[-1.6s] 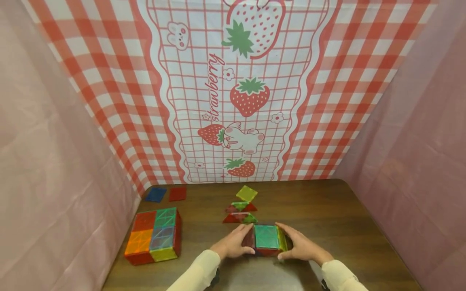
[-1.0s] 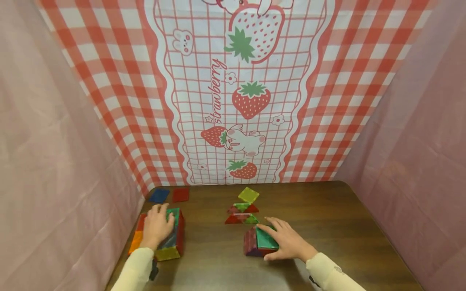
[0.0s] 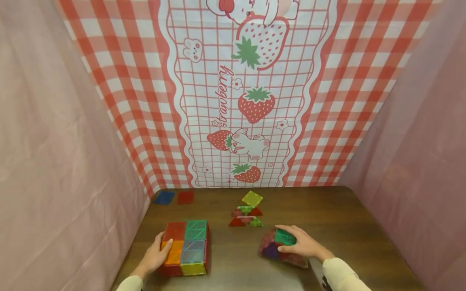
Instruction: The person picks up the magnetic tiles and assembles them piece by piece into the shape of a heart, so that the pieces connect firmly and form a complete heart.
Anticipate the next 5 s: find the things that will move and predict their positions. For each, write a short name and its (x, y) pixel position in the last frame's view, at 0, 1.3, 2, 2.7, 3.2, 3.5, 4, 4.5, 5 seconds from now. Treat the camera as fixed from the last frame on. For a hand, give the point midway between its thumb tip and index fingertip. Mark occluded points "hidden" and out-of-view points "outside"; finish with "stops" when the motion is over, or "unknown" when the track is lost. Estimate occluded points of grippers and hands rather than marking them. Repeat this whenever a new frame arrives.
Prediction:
multicolored square tile box: (185, 246) (280, 254) (306, 233) (314, 228) (319, 226) stops
purple, red and teal trapezoid tile block: (283, 246) (304, 235) (333, 216) (341, 211) stops
red square tile: (186, 197) (186, 197) (186, 197) (186, 197) (186, 197) (183, 196) (186, 196) (186, 197) (202, 221)
red and green trapezoid tile panel: (245, 221) (245, 221) (245, 221) (245, 221) (245, 221) (245, 220) (243, 221) (244, 225) (247, 233)
left hand: (174, 234) (264, 255) (301, 241) (283, 223) (212, 197) (202, 199) (193, 205) (193, 211) (207, 233)
right hand: (281, 234) (306, 227) (314, 218) (322, 213) (287, 209) (259, 216) (255, 219) (256, 223) (260, 229)

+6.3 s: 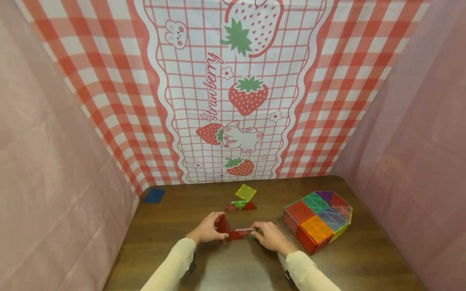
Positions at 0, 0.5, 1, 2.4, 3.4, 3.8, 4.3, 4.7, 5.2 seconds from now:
blue square tile: (154, 196) (154, 196) (154, 196) (154, 196) (154, 196) (154, 196) (167, 201) (178, 205) (191, 211)
red and green trapezoid tile panel: (241, 205) (241, 205) (241, 205) (242, 212) (241, 218) stops
right hand: (254, 230) (253, 233) (252, 236) (252, 211) (253, 218) stops

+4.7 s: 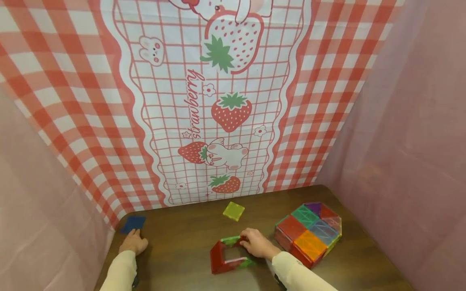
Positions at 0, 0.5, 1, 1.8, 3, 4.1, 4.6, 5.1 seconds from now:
blue square tile: (160, 231) (176, 236) (189, 238) (235, 242) (230, 249) (212, 250) stops
yellow square tile: (234, 211) (234, 211) (234, 211) (234, 211) (234, 211) (243, 223) (245, 233) (239, 239)
red and green trapezoid tile panel: (231, 242) (231, 240) (230, 240) (244, 239) (242, 239) (226, 242) stops
right hand: (244, 240) (245, 238) (245, 237) (247, 238) (249, 229) (248, 228) (249, 229) (242, 238)

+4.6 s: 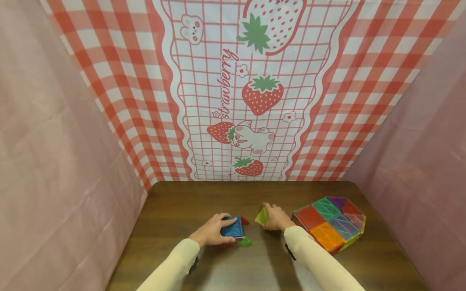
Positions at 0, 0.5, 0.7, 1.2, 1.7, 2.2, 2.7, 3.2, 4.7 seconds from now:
multicolored square tile box: (325, 224) (325, 224) (325, 224) (325, 224) (325, 224) (325, 224) (322, 228) (290, 235) (255, 241)
purple, red and teal trapezoid tile block: (349, 209) (349, 209) (349, 209) (349, 209) (349, 209) (349, 209) (347, 209) (306, 206) (276, 212)
blue square tile: (232, 227) (232, 228) (232, 229) (232, 229) (234, 230) (236, 230) (232, 223) (227, 208) hidden
yellow square tile: (262, 217) (256, 221) (250, 227) (249, 231) (248, 232) (248, 233) (246, 225) hidden hidden
red and green trapezoid tile panel: (237, 242) (237, 242) (237, 242) (237, 242) (239, 257) (240, 258) (237, 251) (241, 221) (234, 223)
left hand: (241, 227) (241, 228) (241, 229) (241, 230) (245, 231) (249, 233) (246, 224) (237, 203) (237, 212)
right hand: (267, 214) (259, 221) (254, 227) (249, 230) (251, 230) (314, 188) (360, 213) (319, 208) (288, 214)

